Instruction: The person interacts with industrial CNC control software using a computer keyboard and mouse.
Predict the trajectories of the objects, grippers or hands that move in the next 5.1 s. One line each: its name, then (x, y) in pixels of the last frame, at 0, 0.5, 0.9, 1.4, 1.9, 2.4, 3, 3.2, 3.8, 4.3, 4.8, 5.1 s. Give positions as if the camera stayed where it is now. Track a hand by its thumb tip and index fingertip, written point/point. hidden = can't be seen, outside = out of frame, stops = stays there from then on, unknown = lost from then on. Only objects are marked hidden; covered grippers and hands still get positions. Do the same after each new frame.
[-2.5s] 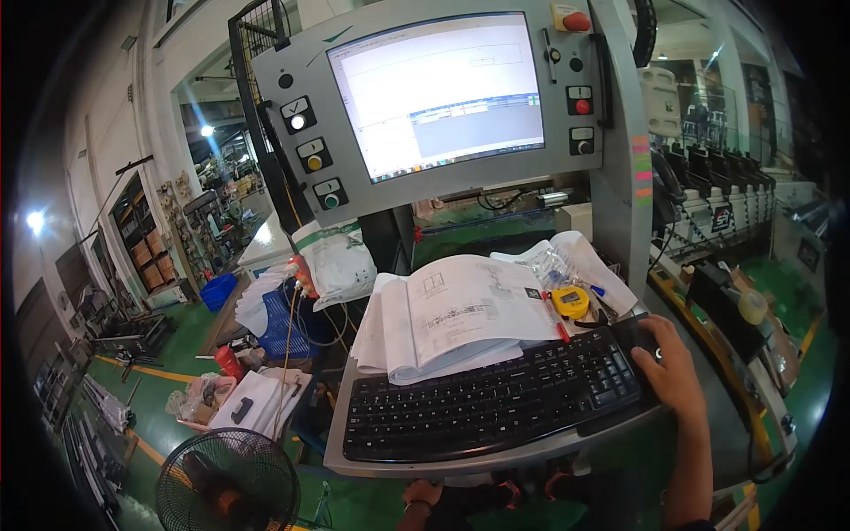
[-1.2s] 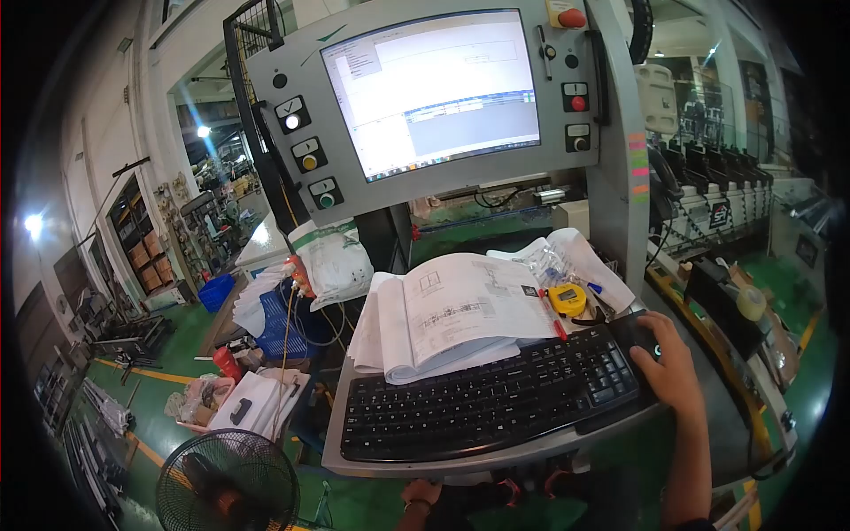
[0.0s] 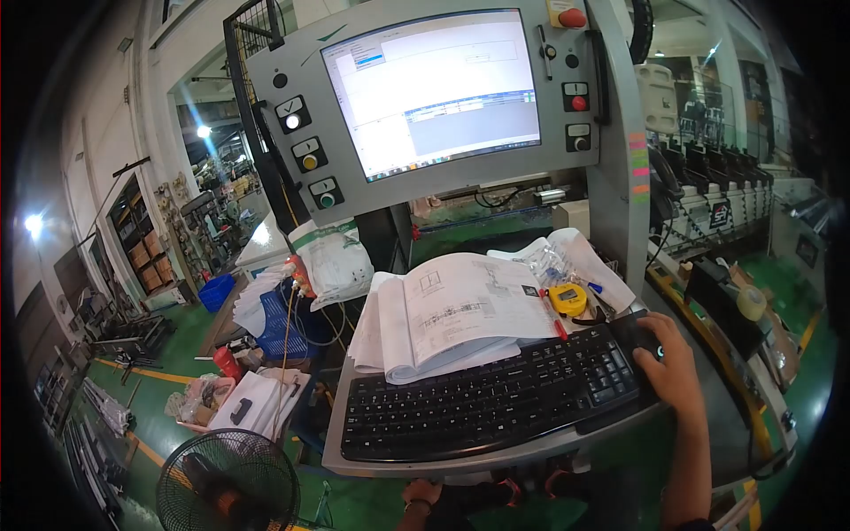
left hand: (442, 479)/(427, 480) (442, 479)/(427, 480) (443, 480)/(428, 480) (442, 479)/(426, 480) (442, 480)/(428, 482) (445, 478)/(427, 481) (444, 478)/(427, 480) (442, 481)/(428, 483) (453, 495)/(440, 481) (511, 529)/(506, 516) (517, 530)/(512, 519) (521, 529)/(518, 518)

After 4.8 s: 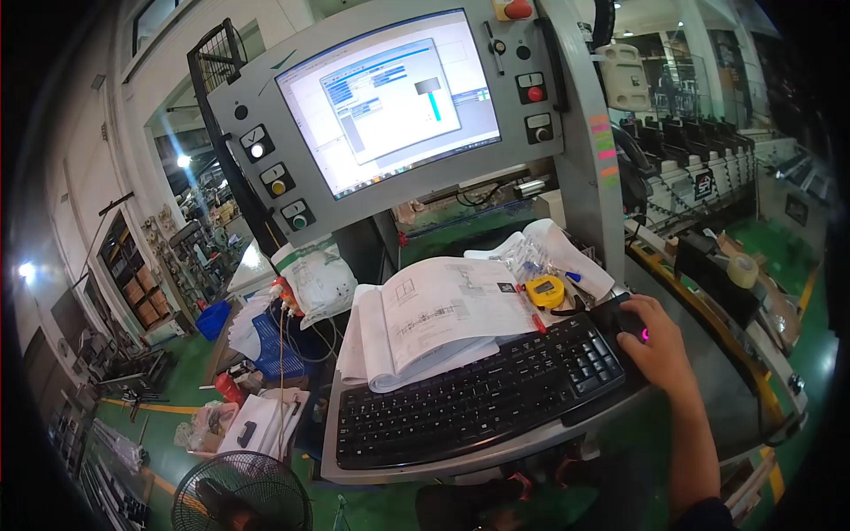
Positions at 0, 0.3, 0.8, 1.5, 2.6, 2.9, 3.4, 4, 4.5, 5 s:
left hand: (529, 524)/(524, 513) (533, 522)/(530, 512) (568, 484)/(561, 435) (588, 424)/(574, 369) (601, 420)/(586, 371) (602, 420)/(587, 371) unknown

